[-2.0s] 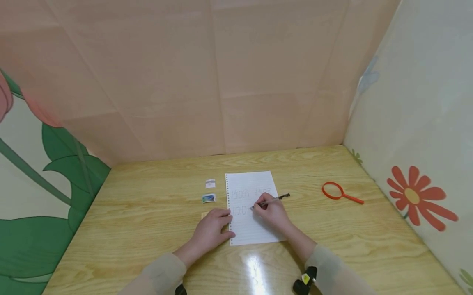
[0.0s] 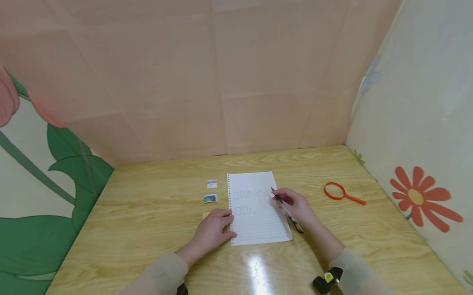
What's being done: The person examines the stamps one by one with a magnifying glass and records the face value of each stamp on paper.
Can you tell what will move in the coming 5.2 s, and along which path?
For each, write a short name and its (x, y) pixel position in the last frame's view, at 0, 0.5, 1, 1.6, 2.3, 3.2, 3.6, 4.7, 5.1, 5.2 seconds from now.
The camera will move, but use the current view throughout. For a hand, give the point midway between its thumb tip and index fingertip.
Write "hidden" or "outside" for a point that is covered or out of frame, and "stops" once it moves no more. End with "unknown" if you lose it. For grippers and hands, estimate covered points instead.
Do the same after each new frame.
black pen: (287, 211) (291, 211) (303, 203) (310, 201) stops
right hand: (284, 197) (289, 192) (303, 185) (310, 184) (311, 187) (319, 189) (340, 191) (360, 196) stops

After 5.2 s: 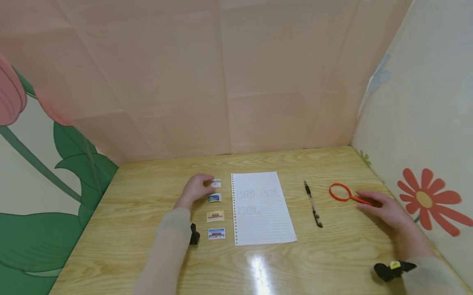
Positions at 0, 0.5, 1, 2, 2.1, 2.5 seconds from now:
red magnifying glass: (350, 197) (350, 197) (351, 196) (342, 192) (335, 189) hidden
right hand: (368, 200) (366, 200) (366, 201) (356, 196) (349, 193) unknown

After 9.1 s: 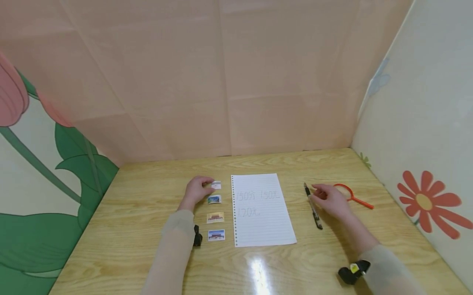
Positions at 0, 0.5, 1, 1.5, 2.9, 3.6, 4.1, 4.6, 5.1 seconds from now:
black pen: (313, 206) (313, 206) (316, 206) (320, 203) (315, 201) (297, 198) (289, 201) stops
left hand: (223, 185) (223, 185) (223, 185) (223, 185) (266, 224) (264, 229) stops
right hand: (320, 191) (317, 192) (316, 193) (319, 194) (305, 191) (286, 201) (281, 207) stops

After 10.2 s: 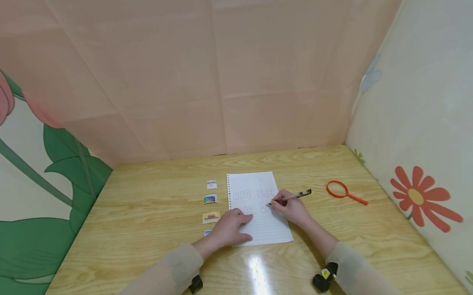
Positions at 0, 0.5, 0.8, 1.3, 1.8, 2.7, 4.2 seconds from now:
black pen: (289, 198) (293, 199) (297, 198) (295, 198) (298, 197) (303, 199) (300, 204)
right hand: (282, 203) (285, 204) (289, 202) (288, 203) (290, 202) (294, 204) (293, 209)

